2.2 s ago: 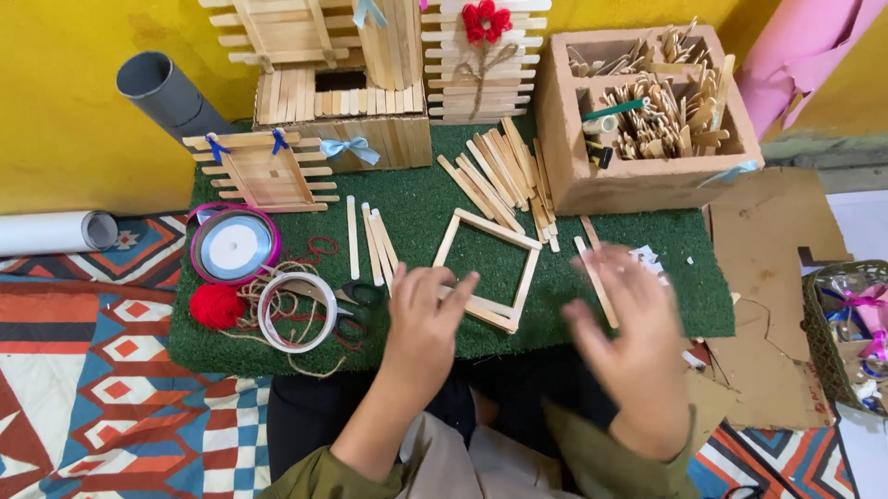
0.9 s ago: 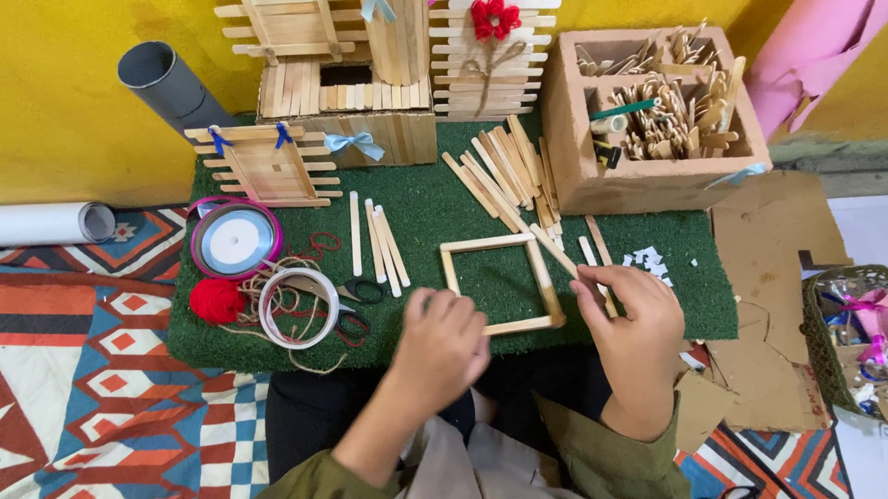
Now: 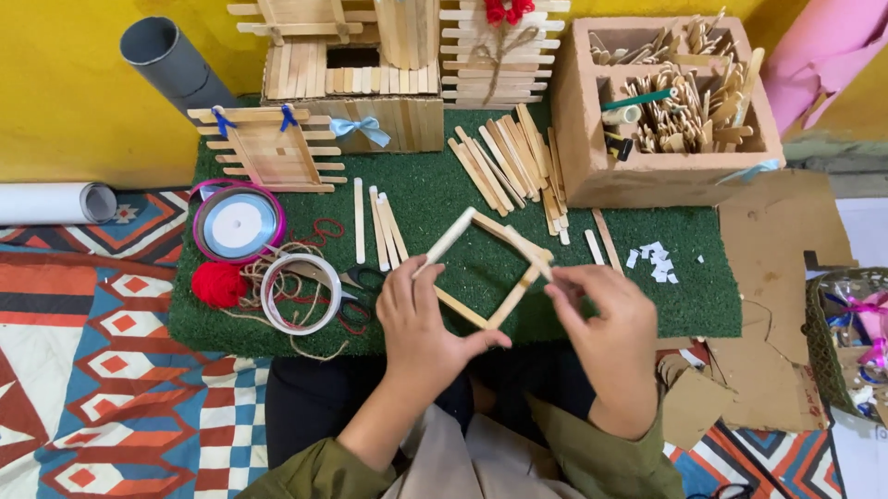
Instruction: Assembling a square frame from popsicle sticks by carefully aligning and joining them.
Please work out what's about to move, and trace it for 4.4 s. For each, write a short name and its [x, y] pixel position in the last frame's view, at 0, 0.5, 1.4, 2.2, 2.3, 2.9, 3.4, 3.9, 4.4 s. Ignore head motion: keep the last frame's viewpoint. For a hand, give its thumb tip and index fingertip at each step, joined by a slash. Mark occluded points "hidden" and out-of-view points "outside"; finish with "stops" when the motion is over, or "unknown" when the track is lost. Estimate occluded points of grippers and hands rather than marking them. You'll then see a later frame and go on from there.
square popsicle stick frame: [486, 269] [499, 290] [498, 261] stops
wooden popsicle stick: [529, 254] [508, 272] [472, 300] [485, 302] [486, 302] stops
left hand: [517, 345]/[444, 269] [452, 326]/[454, 285] [444, 302]/[455, 283] [451, 295]/[450, 291] [452, 295]/[451, 290] [451, 297]/[454, 291] [443, 294]/[462, 278] [440, 287]/[449, 290] [449, 317]/[449, 280]
right hand: [547, 288]/[551, 276] [526, 305]/[530, 287] [501, 319]/[496, 308] [528, 333]/[523, 291] [546, 326]/[539, 300] [540, 320]/[532, 312] [536, 315]/[537, 317] [538, 314]/[541, 320] [542, 329]/[539, 318]

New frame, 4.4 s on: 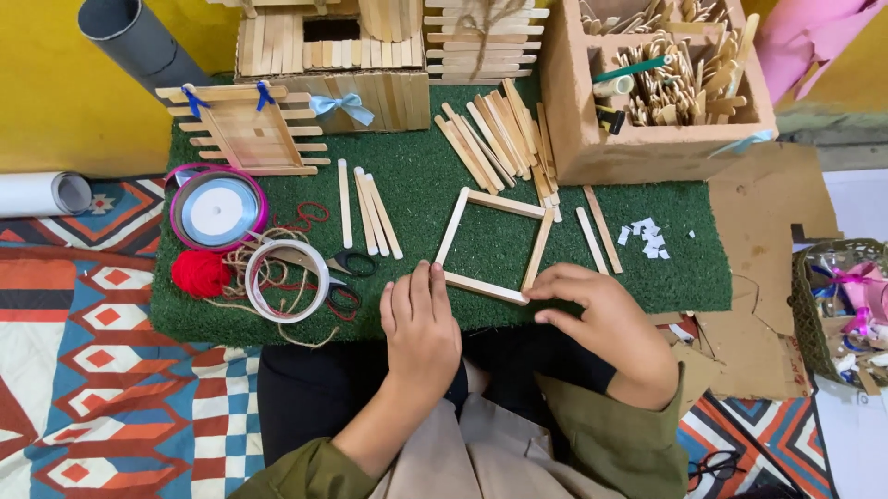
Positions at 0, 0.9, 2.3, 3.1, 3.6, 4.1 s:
square popsicle stick frame: [494, 245] [489, 251] [484, 256] [476, 247] [485, 249] [487, 259]
left hand: [440, 301]/[440, 264] [517, 348]/[481, 280] [470, 314]/[454, 230] [483, 325]/[438, 264] [541, 352]/[530, 305] [373, 214]/[351, 216]
right hand: [535, 311]/[531, 301] [532, 325]/[512, 299] [545, 287]/[547, 268] [541, 280]/[540, 274] [553, 261]/[551, 249] [537, 260]/[534, 231]

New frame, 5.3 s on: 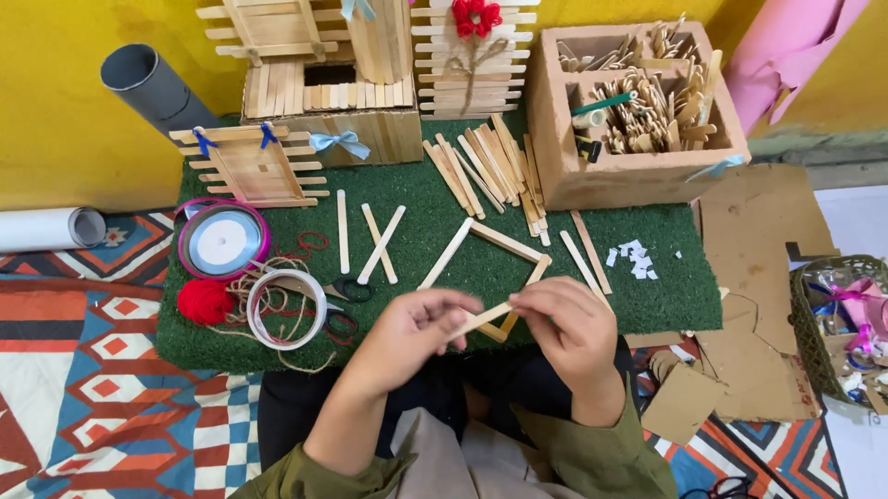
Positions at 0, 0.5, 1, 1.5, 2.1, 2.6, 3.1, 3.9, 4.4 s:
popsicle stick with taped ends: [483, 319] [444, 292] [452, 292] [459, 285] [461, 280] [468, 286] [464, 285] [453, 287] [458, 292]
left hand: [463, 317]/[480, 307] [482, 297]/[481, 297] [496, 297]/[491, 299] [496, 300]/[493, 301] [494, 299]/[493, 296] [498, 306]/[495, 305] [498, 307]/[496, 304] [487, 305]/[488, 302] [496, 304]/[494, 305]
right hand: [518, 298]/[510, 299] [499, 308]/[507, 282] [504, 301]/[502, 299] [507, 303]/[503, 305] [506, 302]/[497, 309] [501, 313]/[501, 312] [509, 308]/[501, 315] [510, 301]/[500, 315] [496, 308]/[503, 313]

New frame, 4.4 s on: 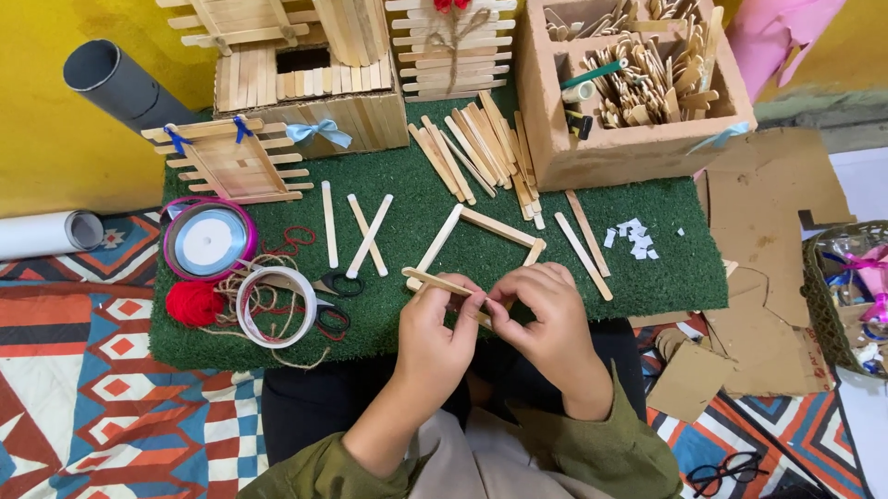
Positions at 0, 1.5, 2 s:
popsicle stick with taped ends: [444, 284] [449, 321] [448, 316]
right hand: [486, 298]/[493, 303] [491, 298]/[515, 295] [491, 291]/[505, 295]

